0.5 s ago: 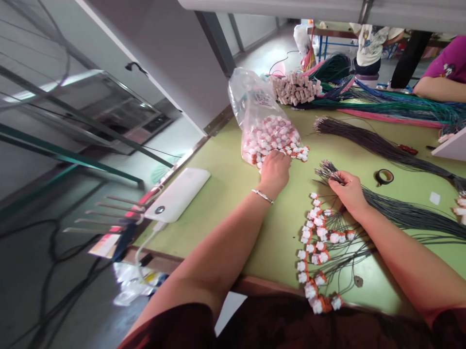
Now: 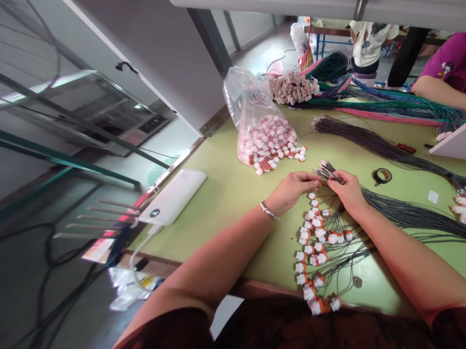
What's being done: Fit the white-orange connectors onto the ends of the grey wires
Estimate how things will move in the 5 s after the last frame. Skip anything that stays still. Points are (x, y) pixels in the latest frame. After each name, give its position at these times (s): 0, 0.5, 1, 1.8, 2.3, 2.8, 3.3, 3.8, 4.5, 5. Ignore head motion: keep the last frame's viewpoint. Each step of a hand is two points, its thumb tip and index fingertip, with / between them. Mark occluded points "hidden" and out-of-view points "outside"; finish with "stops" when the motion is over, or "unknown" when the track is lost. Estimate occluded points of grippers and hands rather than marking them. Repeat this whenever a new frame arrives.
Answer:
white-orange connector: (318, 178) (317, 180) (317, 182) (319, 184) (322, 185) (320, 188) (311, 194) (311, 194) (311, 194) hidden
white-orange connector: hidden hidden hidden hidden hidden hidden hidden (290, 169) (314, 182) (315, 184)
left hand: (320, 184)/(320, 179) (316, 182)/(317, 176) (318, 185)/(318, 179) (322, 186)/(321, 180) (323, 188)/(321, 183) (324, 192)/(323, 187) (280, 168)/(282, 167) (294, 169)/(296, 170) (314, 179)/(315, 179) (316, 179)/(313, 181)

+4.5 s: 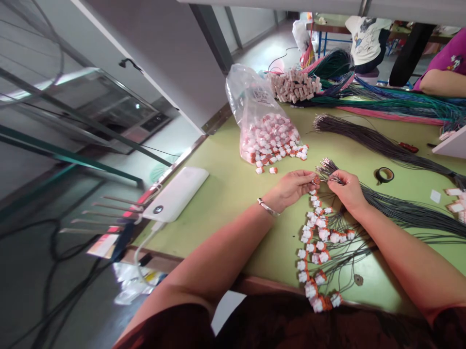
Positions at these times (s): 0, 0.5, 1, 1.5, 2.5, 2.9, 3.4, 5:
white-orange connector: (316, 180) (317, 183) (317, 185) (322, 185) (323, 184) (322, 183) (322, 183) (325, 186)
left hand: (316, 177)/(317, 177) (318, 178)/(315, 179) (320, 178)/(315, 180) (326, 180)/(321, 182) (326, 184)/(322, 183) (324, 185)/(320, 182) (325, 185)/(322, 184) (338, 187)/(334, 178)
right hand: (329, 183)/(330, 185) (329, 184)/(331, 187) (328, 184)/(330, 186) (327, 184)/(330, 187) (328, 185)/(328, 185) (328, 184)/(328, 184) (328, 183)/(329, 184) (370, 154)/(371, 145)

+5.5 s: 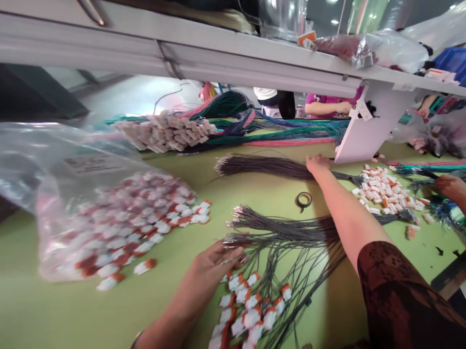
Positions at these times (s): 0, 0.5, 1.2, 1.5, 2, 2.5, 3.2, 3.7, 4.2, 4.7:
grey wire bundle: (306, 231) (305, 232) (304, 230) (304, 231) (304, 231) (309, 234) (314, 242) stops
white-orange connector: (237, 251) (237, 255) (235, 253) (236, 253) (233, 255) (231, 251) (225, 251) (251, 293) hidden hidden
white-orange connector: (145, 267) (145, 267) (145, 267) (145, 267) (145, 267) (145, 267) (145, 267) (145, 267) (159, 260) (223, 247)
small red-handled tool: hidden (314, 161) (301, 160) (293, 154) (396, 159) (384, 147) (250, 239) hidden hidden hidden
left hand: (246, 248)/(247, 244) (245, 253)/(247, 247) (244, 254)/(246, 247) (243, 254)/(245, 247) (245, 252)/(246, 245) (245, 253)/(247, 245) (237, 254)/(238, 247) (244, 290)/(242, 302) (162, 264)/(172, 260) (221, 253)/(224, 244)
right hand: (305, 156)/(318, 156) (313, 156)/(316, 153) (307, 164)/(306, 162) (298, 156)/(296, 153) (396, 162)/(396, 160) (385, 149)/(378, 145) (244, 249)/(229, 236) (239, 242)/(244, 244) stops

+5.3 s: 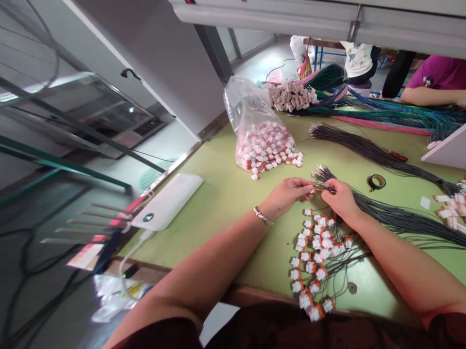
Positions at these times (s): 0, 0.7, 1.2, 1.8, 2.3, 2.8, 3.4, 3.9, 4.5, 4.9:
white-orange connector: (313, 189) (317, 192) (318, 192) (318, 212) hidden hidden hidden hidden hidden hidden
white-orange connector: (255, 176) (255, 176) (255, 176) (255, 176) (255, 176) (257, 176) (308, 185) (311, 189) (314, 191) (315, 194)
left hand: (315, 188)/(314, 188) (321, 190)/(317, 192) (319, 189)/(316, 190) (320, 216)/(321, 217) (308, 187)/(311, 189) (255, 177)/(254, 176) (310, 186)/(310, 185) (314, 192)/(315, 188) (316, 195)/(316, 190) (319, 196)/(318, 193)

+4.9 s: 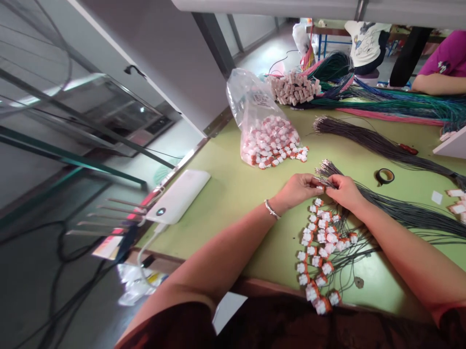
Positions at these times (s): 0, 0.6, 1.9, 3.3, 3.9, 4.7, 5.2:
white-orange connector: (320, 189) (314, 199) (314, 199) (314, 199) (314, 199) (314, 199) hidden
white-orange connector: hidden hidden (316, 187) (318, 184) (321, 183) (322, 186) (315, 201)
left hand: (324, 191)/(323, 188) (274, 165)/(280, 165) (319, 182)/(315, 180) (322, 183)/(319, 182) (324, 186)/(320, 184) (327, 187)/(321, 186) (308, 182)/(309, 184)
right hand: (325, 190)/(326, 189) (327, 181)/(328, 183) (327, 185)/(326, 185) (328, 185)/(331, 189) (327, 186)/(331, 190) (324, 188)/(325, 189) (328, 179)/(328, 178)

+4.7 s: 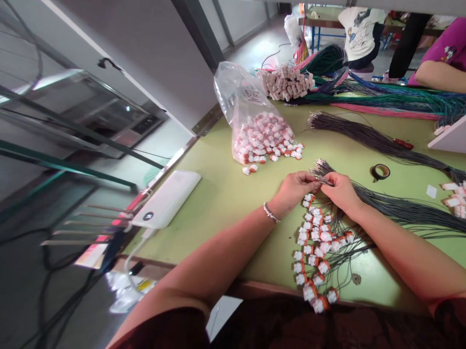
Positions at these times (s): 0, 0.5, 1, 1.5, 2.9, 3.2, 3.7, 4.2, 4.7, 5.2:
white-orange connector: (318, 184) (311, 200) stops
white-orange connector: hidden hidden (279, 156) (309, 177) (312, 182) stops
left hand: (322, 185)/(316, 184) (303, 180)/(305, 182) (281, 160)/(285, 158) (309, 178)/(306, 174) (315, 184)/(315, 180) (317, 185)/(317, 181) (319, 185)/(317, 180) (319, 187)/(319, 181) (318, 184)/(317, 179) (315, 180)/(316, 179)
right hand: (320, 186)/(321, 187) (323, 177)/(324, 175) (320, 180)/(321, 183) stops

